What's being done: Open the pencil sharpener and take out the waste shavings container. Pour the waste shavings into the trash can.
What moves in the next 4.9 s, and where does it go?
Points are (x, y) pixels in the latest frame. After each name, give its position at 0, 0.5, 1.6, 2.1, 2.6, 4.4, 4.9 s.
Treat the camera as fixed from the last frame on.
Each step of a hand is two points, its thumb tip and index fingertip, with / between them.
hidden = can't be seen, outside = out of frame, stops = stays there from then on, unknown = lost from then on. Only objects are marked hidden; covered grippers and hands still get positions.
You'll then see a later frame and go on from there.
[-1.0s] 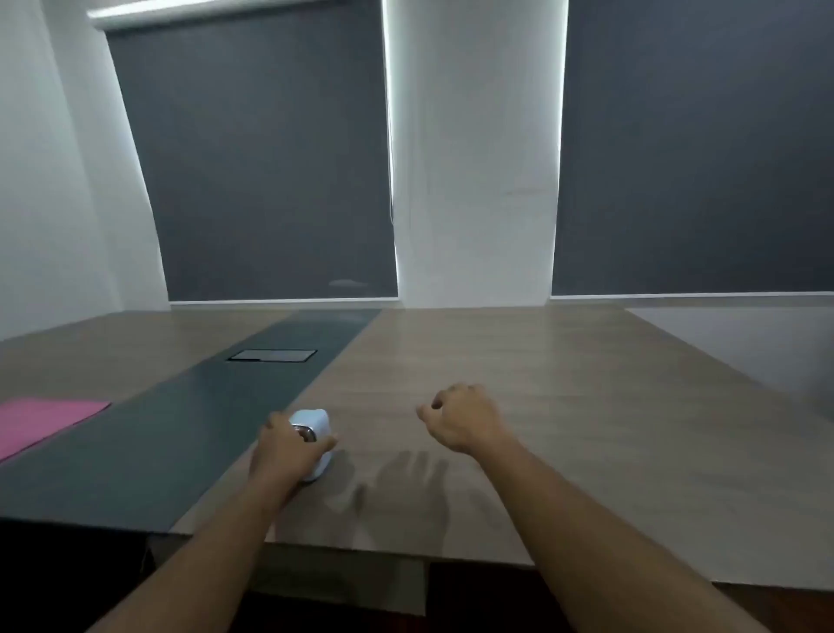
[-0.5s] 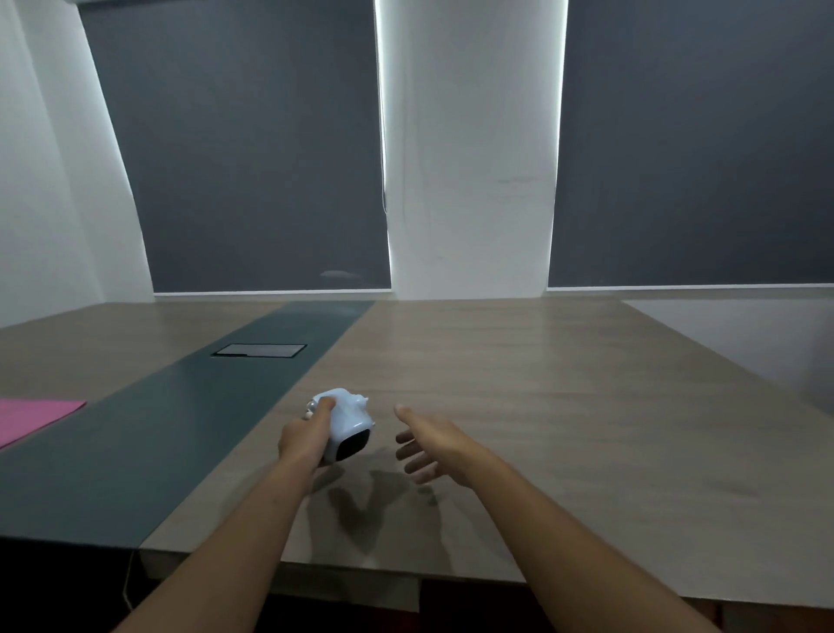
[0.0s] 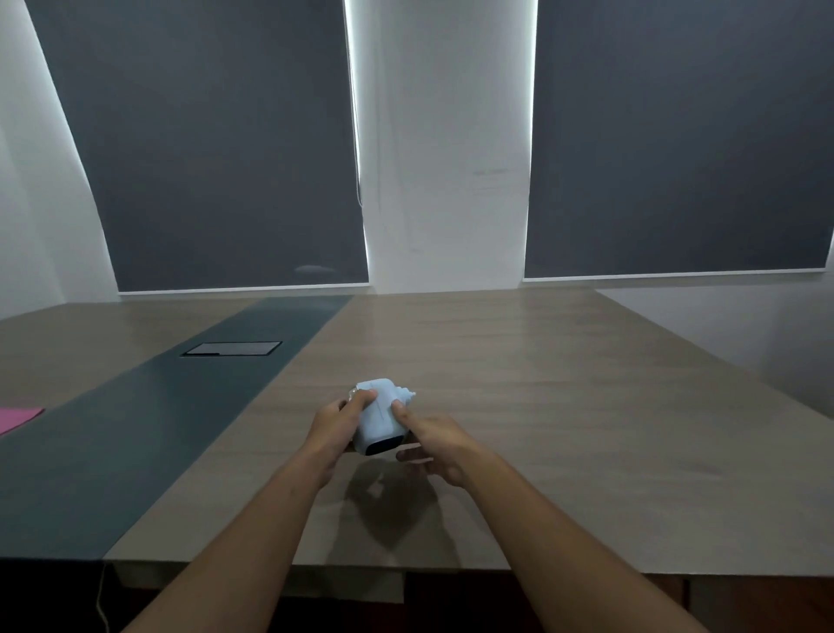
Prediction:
light blue pencil sharpener: (379, 415) (398, 410) (433, 439) (434, 453) hidden hidden hidden
translucent blue shavings container: hidden (432, 418) (525, 426) outside outside outside outside
left hand: (372, 394)/(374, 403) (393, 391)/(390, 397) (456, 412)/(411, 386) (775, 446)/(742, 450) outside outside outside
right hand: (394, 400)/(390, 428) (437, 396)/(432, 413) (545, 426)/(543, 417) outside outside outside outside

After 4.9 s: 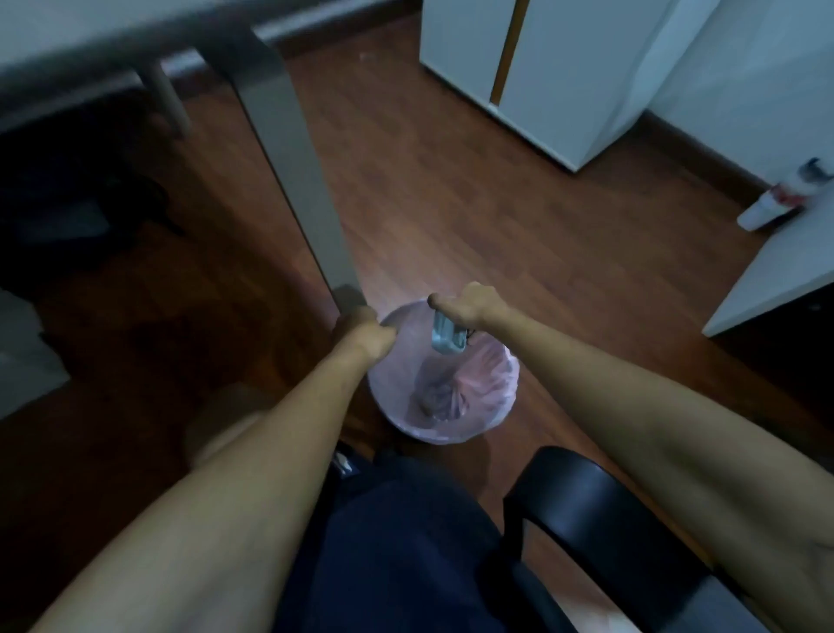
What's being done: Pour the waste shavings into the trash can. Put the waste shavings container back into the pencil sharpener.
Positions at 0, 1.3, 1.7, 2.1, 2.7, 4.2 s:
translucent blue shavings container: (450, 332) outside outside outside hidden hidden

